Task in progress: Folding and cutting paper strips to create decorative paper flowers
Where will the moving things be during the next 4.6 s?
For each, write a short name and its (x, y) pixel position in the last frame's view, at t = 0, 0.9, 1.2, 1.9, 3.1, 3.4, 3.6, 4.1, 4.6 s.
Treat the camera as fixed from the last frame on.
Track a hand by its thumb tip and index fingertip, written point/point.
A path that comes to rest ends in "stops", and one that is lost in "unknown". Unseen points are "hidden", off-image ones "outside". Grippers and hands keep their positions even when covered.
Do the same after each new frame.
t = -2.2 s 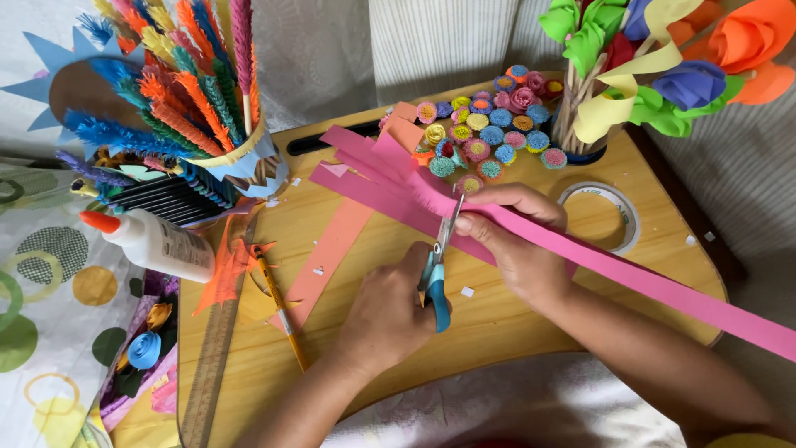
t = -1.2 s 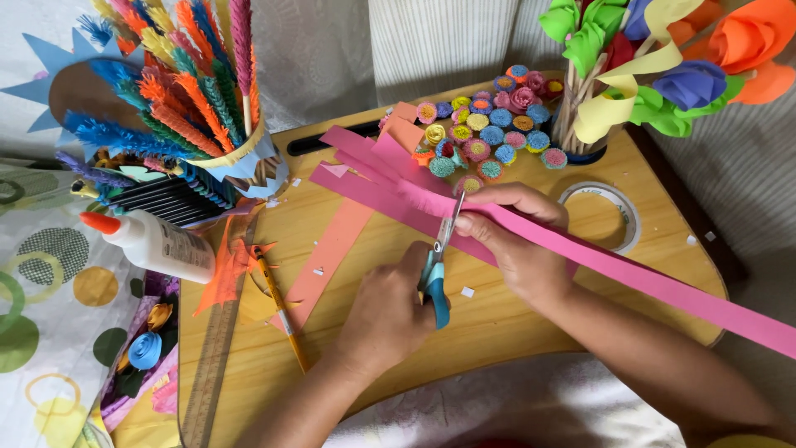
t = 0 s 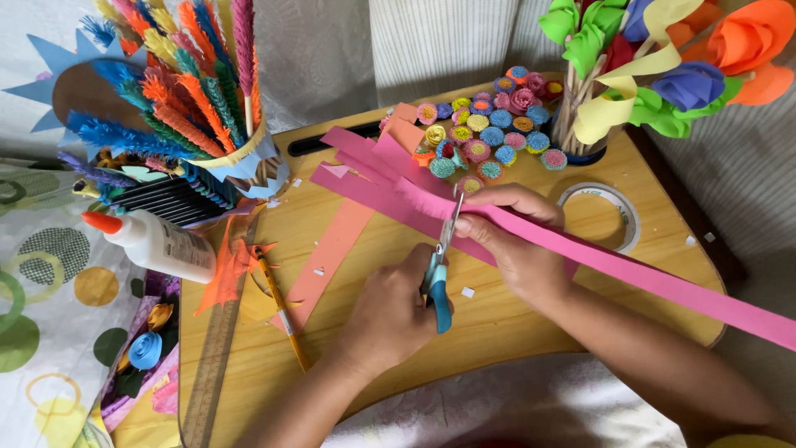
left hand: (434, 301)/(441, 273) (433, 306)/(436, 280) (427, 303)/(430, 274) (432, 305)/(442, 274) (430, 301)/(431, 277) (428, 302)/(437, 275) (431, 303)/(429, 282) (433, 303)/(427, 281) (438, 305)/(435, 281)

